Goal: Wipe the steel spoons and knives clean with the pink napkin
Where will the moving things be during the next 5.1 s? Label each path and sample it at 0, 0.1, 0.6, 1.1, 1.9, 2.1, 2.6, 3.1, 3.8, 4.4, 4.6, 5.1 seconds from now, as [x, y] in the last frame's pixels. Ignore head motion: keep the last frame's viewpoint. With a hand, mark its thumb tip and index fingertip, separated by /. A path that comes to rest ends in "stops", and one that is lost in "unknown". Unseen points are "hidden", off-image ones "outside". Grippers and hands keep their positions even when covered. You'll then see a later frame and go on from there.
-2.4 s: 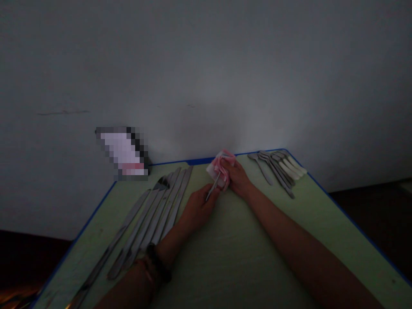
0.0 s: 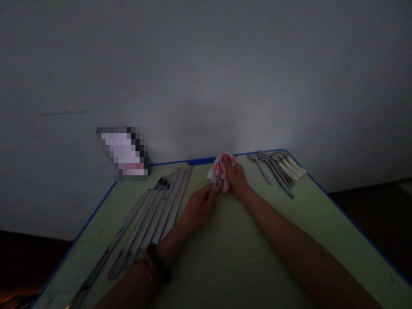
pink and white napkin: [221, 170] [221, 170] [224, 169] [228, 166] [220, 178] [219, 187] [221, 194] [219, 197] [220, 192] [219, 193] stops
steel spoon: [215, 185] [216, 184] [219, 184] [219, 181] [221, 173] [211, 178] [209, 183] [199, 186] [199, 179] [194, 174] stops
left hand: [219, 188]/[220, 197] [218, 187]/[221, 197] [219, 193]/[223, 199] [217, 190]/[222, 196] [202, 178]/[203, 189] [199, 175]/[201, 177] [195, 177]/[204, 169] [181, 177]/[196, 172] [198, 176]/[204, 176] [199, 177]/[205, 181] stops
right hand: [226, 157]/[220, 166] [229, 156]/[221, 163] [227, 156]/[222, 165] [234, 153]/[227, 161] [217, 164]/[215, 174] [209, 178]/[209, 186] [211, 187]/[211, 194] [209, 189]/[210, 196] [210, 182]/[211, 191] [208, 183]/[206, 186] [207, 183]/[206, 188] [206, 184]/[207, 191]

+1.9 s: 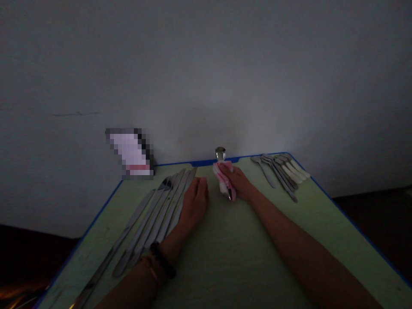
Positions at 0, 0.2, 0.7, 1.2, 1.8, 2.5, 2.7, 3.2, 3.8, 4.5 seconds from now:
pink and white napkin: [224, 179] [222, 189] [222, 196] [221, 198] [223, 194] [222, 195] [220, 195] [218, 197] [214, 196] [218, 169]
steel spoon: [225, 174] [215, 179] [213, 184] [203, 187] [204, 179] [198, 175] [195, 173] [197, 174] [183, 175] [202, 178]
left hand: [207, 179]/[207, 189] [203, 175]/[206, 178] [200, 178]/[209, 170] [186, 178]/[201, 173] [202, 177]/[208, 177] [204, 178]/[209, 182] [202, 176]/[207, 181] [202, 175]/[208, 182] [190, 174]/[197, 178] [204, 177]/[212, 187]
right hand: [221, 166]/[219, 175] [214, 179]/[213, 187] [216, 188]/[215, 195] [214, 189]/[214, 197] [214, 183]/[215, 192] [212, 184]/[210, 187] [211, 184]/[210, 189] [211, 185]/[211, 192] [209, 184]/[210, 193] [232, 154]/[225, 157]

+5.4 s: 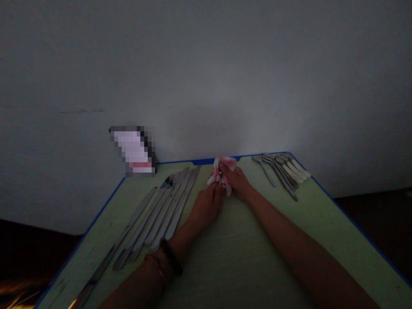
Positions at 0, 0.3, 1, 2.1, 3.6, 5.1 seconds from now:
pink and white napkin: [222, 173] [227, 169] [200, 184] [200, 184] [192, 186] [191, 184]
steel spoon: [218, 183] [220, 181] [220, 177] [273, 170] [272, 174] hidden
steel table knife: [183, 200] [183, 200] [183, 200] [183, 200] hidden [168, 207]
left hand: [222, 187]/[225, 197] [220, 184]/[221, 196] [221, 183]/[223, 197] [233, 200]/[236, 207] [219, 185]/[218, 192] [176, 197]/[175, 181]
right hand: [221, 166]/[217, 172] [230, 158]/[222, 161] [220, 175]/[217, 183] [267, 165]/[272, 168] [228, 178]/[229, 169] [219, 180]/[216, 180]

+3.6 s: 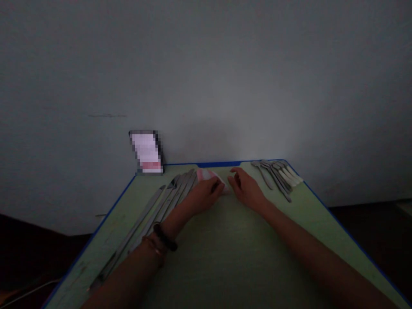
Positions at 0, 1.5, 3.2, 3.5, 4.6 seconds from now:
pink and white napkin: [210, 177] [205, 178] [228, 169] [224, 173] [222, 178]
steel table knife: hidden [175, 203] [206, 177] [203, 185] [196, 177]
left hand: [223, 185]/[221, 192] [182, 196]/[181, 181] [208, 186]/[208, 190] [207, 184]/[209, 186] [201, 181]/[203, 182]
right hand: [231, 179]/[231, 172] [222, 182]/[219, 182] [231, 173]/[226, 173] [229, 178]/[230, 162] [223, 182]/[219, 187]

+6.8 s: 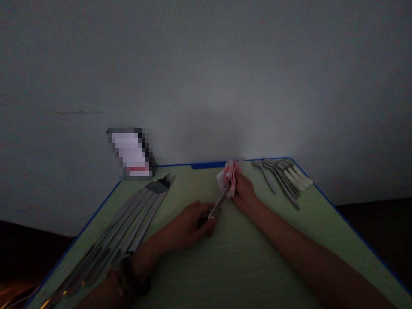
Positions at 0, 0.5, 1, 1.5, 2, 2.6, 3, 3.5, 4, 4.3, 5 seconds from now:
pink and white napkin: [229, 178] [209, 189] [209, 191] [208, 192] [208, 192] [207, 193] [210, 189] [211, 188] [235, 173] [221, 180] [221, 181]
steel table knife: [224, 194] [215, 185] [214, 186] [214, 188] [214, 189] [212, 189] [212, 193] [212, 192] [224, 195] [214, 201] [214, 201]
left hand: [215, 221]/[217, 219] [212, 207]/[212, 220] [214, 210]/[211, 226] [214, 210]/[210, 226] [213, 210]/[210, 226] [212, 210]/[208, 227] [208, 220]/[194, 240] [212, 202]/[210, 215] [216, 213]/[207, 226] [214, 211]/[208, 223] [215, 209]/[213, 219]
right hand: [235, 164]/[230, 170] [211, 185]/[209, 186] [212, 183]/[208, 185] [210, 184]/[207, 189] [210, 186]/[208, 189] [206, 188]/[207, 188] [214, 181]/[211, 186] [212, 183]/[211, 185] [244, 163]/[236, 167] [229, 172]/[223, 181] [228, 172]/[226, 188]

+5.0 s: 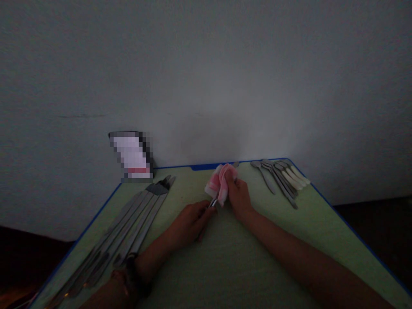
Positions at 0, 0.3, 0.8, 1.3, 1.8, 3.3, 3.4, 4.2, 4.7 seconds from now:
pink and white napkin: [221, 182] [213, 189] [220, 182] [218, 184] [217, 185] [217, 185] [217, 184] [222, 181] [232, 177]
steel table knife: [214, 202] [213, 197] [215, 196] [214, 198] [213, 198] [213, 197] [213, 197] [217, 198] [223, 200]
left hand: [215, 209]/[213, 219] [214, 206]/[212, 215] [214, 208]/[215, 199] [214, 209]/[217, 203] [213, 209]/[217, 205] [215, 208]/[216, 206] [215, 208]/[216, 207] [217, 216]/[217, 205] [212, 227]/[215, 222]
right hand: [227, 173]/[226, 189] [216, 181]/[215, 191] [228, 172]/[221, 176] [223, 178]/[220, 182] [222, 179]/[218, 184] [220, 177]/[215, 182] [221, 176]/[216, 180] [226, 172]/[225, 183] [244, 163]/[229, 172]

